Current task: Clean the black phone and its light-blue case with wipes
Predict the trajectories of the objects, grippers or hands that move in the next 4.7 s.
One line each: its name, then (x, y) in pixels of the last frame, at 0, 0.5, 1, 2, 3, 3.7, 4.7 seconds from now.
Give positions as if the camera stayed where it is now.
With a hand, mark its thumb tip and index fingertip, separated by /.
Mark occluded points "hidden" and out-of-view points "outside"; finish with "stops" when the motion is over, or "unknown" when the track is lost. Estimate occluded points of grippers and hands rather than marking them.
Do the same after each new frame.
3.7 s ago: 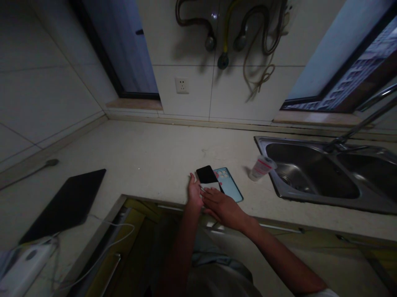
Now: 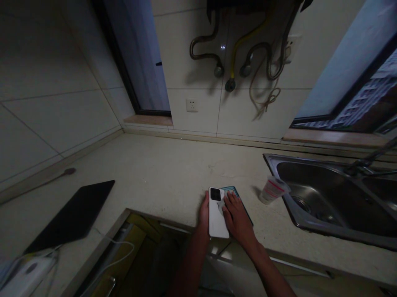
black phone with white back: (218, 213) (217, 215) (216, 210) (215, 210) (205, 193) (206, 195) (217, 206)
light-blue phone case: (237, 203) (237, 203) (237, 203) (237, 203) (237, 203) (237, 203) (232, 216)
white wipe: (222, 204) (216, 195) (215, 204) (230, 215) (253, 209) (253, 202) (251, 207)
left hand: (211, 191)/(226, 192) (212, 192)/(222, 190) (211, 191)/(225, 193) (204, 192)/(221, 190) (212, 195)/(201, 180) (213, 199)/(204, 183) (227, 199)/(212, 188)
right hand: (224, 209)/(222, 197) (217, 199)/(216, 188) (218, 221)/(207, 210) (238, 221)/(233, 214) (258, 210)/(256, 204) (253, 216)/(251, 208) (236, 217)/(236, 207)

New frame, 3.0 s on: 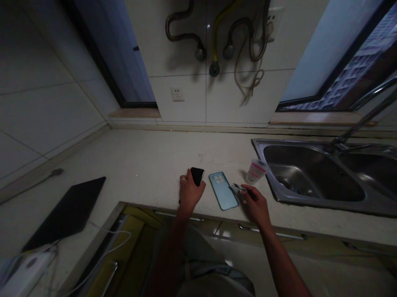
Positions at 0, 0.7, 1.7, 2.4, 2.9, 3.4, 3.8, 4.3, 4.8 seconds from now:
black phone with white back: (195, 181) (196, 182) (206, 192) (207, 194) (208, 192) (209, 195) stops
light-blue phone case: (223, 191) (223, 191) (217, 198) (211, 186) (207, 190) (208, 193) (206, 195) stops
left hand: (201, 182)/(190, 169) (203, 185)/(194, 172) (215, 184)/(201, 175) (214, 189)/(202, 178) (217, 185)/(203, 176) unknown
right hand: (242, 191)/(242, 186) (238, 197)/(237, 190) (223, 199)/(224, 191) (213, 202)/(217, 190) (213, 203)/(213, 189) (212, 200)/(214, 189) (216, 199)/(214, 191) (217, 198)/(213, 194) (219, 196)/(216, 198)

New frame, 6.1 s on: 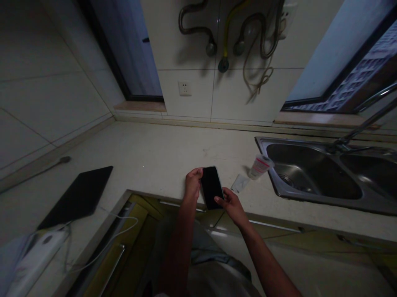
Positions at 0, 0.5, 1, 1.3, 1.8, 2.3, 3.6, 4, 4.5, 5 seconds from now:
black phone with white back: (212, 188) (216, 183) (213, 175) (213, 176) (206, 181) stops
light-blue phone case: (212, 188) (216, 184) (213, 176) (213, 177) (206, 181) stops
right hand: (215, 198)/(215, 193) (218, 190)/(218, 187) (212, 192)/(219, 177) (213, 193)/(219, 179) (213, 190)/(210, 187) (213, 190)/(210, 191) (233, 186)/(231, 185) stops

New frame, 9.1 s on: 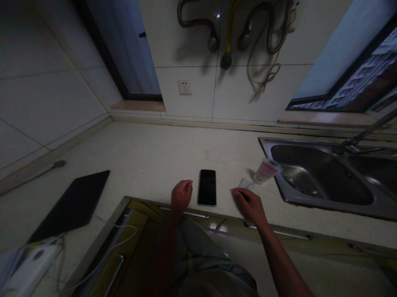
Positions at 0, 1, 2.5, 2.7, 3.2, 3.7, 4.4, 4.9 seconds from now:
white wipe: (246, 184) (246, 184) (244, 200) (247, 204) (247, 210) (237, 208) (230, 197) (226, 194)
left hand: (190, 184)/(193, 183) (190, 184)/(192, 183) (190, 184)/(193, 183) (190, 184)/(193, 183) (190, 184)/(193, 183) (190, 184)/(193, 183) (192, 182)/(194, 180) (199, 178)/(201, 175)
right hand: (236, 193)/(233, 191) (237, 193)/(234, 191) (244, 190)/(240, 188) (244, 186)/(240, 186) (240, 186)/(237, 186) (235, 192)/(229, 186) (228, 188)/(230, 186) (228, 182)/(225, 184)

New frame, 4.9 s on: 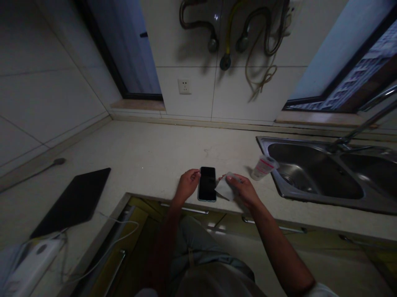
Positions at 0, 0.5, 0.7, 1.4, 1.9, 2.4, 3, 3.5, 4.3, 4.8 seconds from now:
white wipe: (226, 187) (232, 180) stops
left hand: (199, 175)/(201, 172) (216, 182)/(204, 171) (217, 184)/(203, 168) (213, 171)/(199, 163) (205, 169)/(214, 170) (201, 167)/(214, 171) (202, 167)/(213, 170) (197, 166)/(212, 170) (200, 168)/(211, 170) (201, 168)/(206, 170)
right hand: (227, 177)/(224, 179) (231, 176)/(232, 166) (226, 180)/(226, 172) (216, 190)/(210, 181) (219, 190)/(214, 180) (217, 191)/(214, 184) (216, 195)/(213, 185) (218, 193)/(214, 185) (218, 191)/(215, 183) (218, 195)/(214, 185)

